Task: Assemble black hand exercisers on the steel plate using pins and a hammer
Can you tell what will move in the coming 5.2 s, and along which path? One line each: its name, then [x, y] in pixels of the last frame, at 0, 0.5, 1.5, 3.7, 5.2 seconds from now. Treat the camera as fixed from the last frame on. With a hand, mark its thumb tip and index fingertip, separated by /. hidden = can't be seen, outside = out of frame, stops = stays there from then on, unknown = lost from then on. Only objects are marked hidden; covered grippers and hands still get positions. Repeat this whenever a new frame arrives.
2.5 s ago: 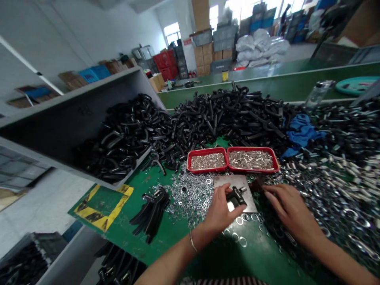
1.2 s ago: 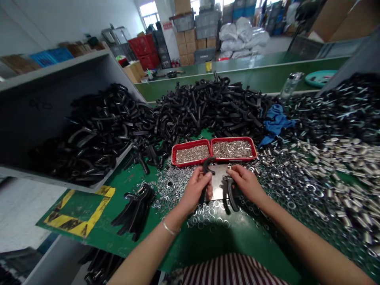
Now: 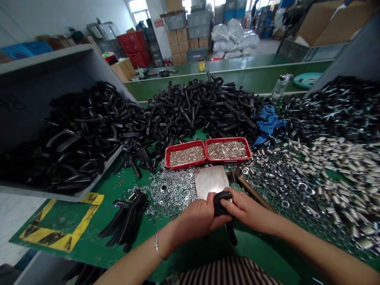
black exerciser handle with spring: [228, 218] [215, 193] [215, 195] hidden [210, 187]
black hooked exerciser handle: [218, 203] [206, 183] [205, 185] hidden [214, 177]
wooden-handled hammer: [259, 198] [259, 198] [259, 198] [316, 210] [264, 195]
left hand: [228, 217]/[218, 200] [216, 173]/[209, 171] [207, 177]/[207, 177] unknown
right hand: [222, 199]/[223, 204] [225, 152]/[226, 153] [229, 164]/[226, 166] [273, 197]/[267, 194] [267, 196]/[255, 189]

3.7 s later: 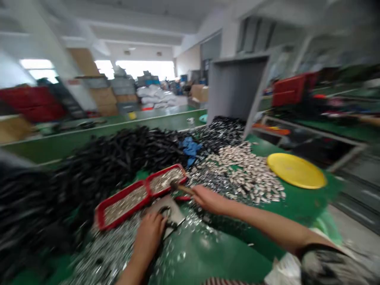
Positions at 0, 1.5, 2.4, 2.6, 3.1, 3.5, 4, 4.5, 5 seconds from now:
black exerciser handle with spring: hidden [153, 223] [145, 225] [148, 227] stops
black hooked exerciser handle: hidden [154, 210] [160, 221] [161, 221] [161, 220] [160, 223] stops
wooden-handled hammer: [193, 193] [169, 201] [202, 184] [204, 184] [200, 186] stops
red-handled screwdriver: hidden [179, 199] [179, 199] [179, 199] [171, 186] [155, 199] [144, 204] [152, 199] [137, 209]
right hand: [194, 199]/[193, 200] [185, 201]/[183, 200] [202, 182]/[204, 184] [199, 184]/[200, 181] [170, 192]/[173, 189] [154, 200]/[158, 201] [143, 210]/[148, 208] [154, 203]/[159, 201] [144, 215]/[147, 209]

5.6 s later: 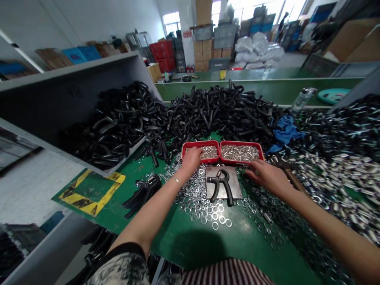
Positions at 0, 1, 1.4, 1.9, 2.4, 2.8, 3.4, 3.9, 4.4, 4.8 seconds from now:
wooden-handled hammer: [297, 186] [297, 186] [297, 186] [297, 186] [297, 186] [297, 186] [305, 195] [315, 191] [264, 191] [254, 188]
red-handled screwdriver: [252, 171] [254, 176] stops
left hand: [202, 158]/[204, 157] [194, 151]/[194, 152] [197, 154]/[198, 153] [208, 174]/[208, 175] [219, 178]/[217, 179] [221, 179]/[219, 179] [221, 179]/[219, 180] [209, 161]/[211, 160] [199, 151]/[198, 152] [204, 158]/[205, 159]
right hand: [245, 172]/[247, 169] [207, 152]/[207, 151] [222, 168]/[221, 170] [222, 180]/[222, 180] [224, 181]/[223, 182] [243, 184]/[236, 180] [297, 190]/[297, 185] [296, 180]/[300, 184] [260, 193]/[254, 186] [244, 190]/[242, 189]

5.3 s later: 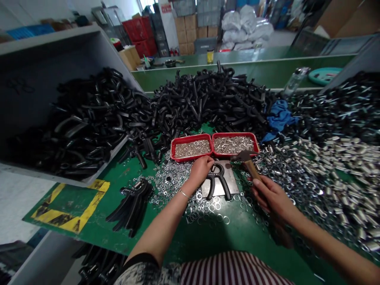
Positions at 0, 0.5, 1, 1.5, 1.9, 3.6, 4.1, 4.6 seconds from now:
black exerciser handle with spring: [211, 184] [212, 185] [211, 185] [212, 187] [213, 182] [118, 202] hidden hidden
black hooked exerciser handle: [224, 183] [224, 183] [224, 185] [224, 185] [223, 184] [123, 209] hidden hidden
wooden-handled hammer: [261, 188] [261, 187] [257, 187] [258, 187] [259, 169] hidden hidden hidden
bunch of black hand exercisers: [132, 205] [132, 205] [132, 205] [132, 205] [132, 205] [132, 205] [124, 207] [114, 220]
left hand: [213, 161]/[214, 163] [216, 164]/[215, 166] [215, 164]/[216, 165] [216, 168]/[216, 169] [219, 178]/[217, 174] [117, 206]/[110, 210] [121, 198]/[132, 209] [107, 246]/[122, 230]
right hand: [253, 181]/[253, 186] [252, 182]/[250, 185] [249, 183]/[246, 183] [251, 184]/[246, 182] [252, 173]/[245, 168] unknown

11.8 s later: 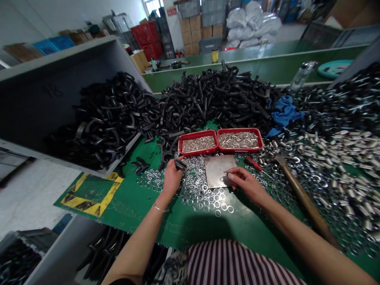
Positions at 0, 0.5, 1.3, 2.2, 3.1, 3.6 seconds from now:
short black exerciser part: [180, 165] [214, 165] [216, 164] [218, 167] [223, 168] [220, 166]
small metal spring: [228, 173] [232, 169] [238, 164] [215, 154] [217, 161] [214, 161]
left hand: [184, 166]/[186, 160] [229, 168]/[226, 165] [221, 170]/[221, 157] [220, 156]/[219, 161] [224, 161]/[224, 163] [220, 158]/[221, 163]
right hand: [231, 176]/[229, 174] [233, 168]/[233, 168] [239, 164]/[238, 161] [237, 176]/[237, 177] [229, 169]/[228, 167] [249, 162]/[246, 163]

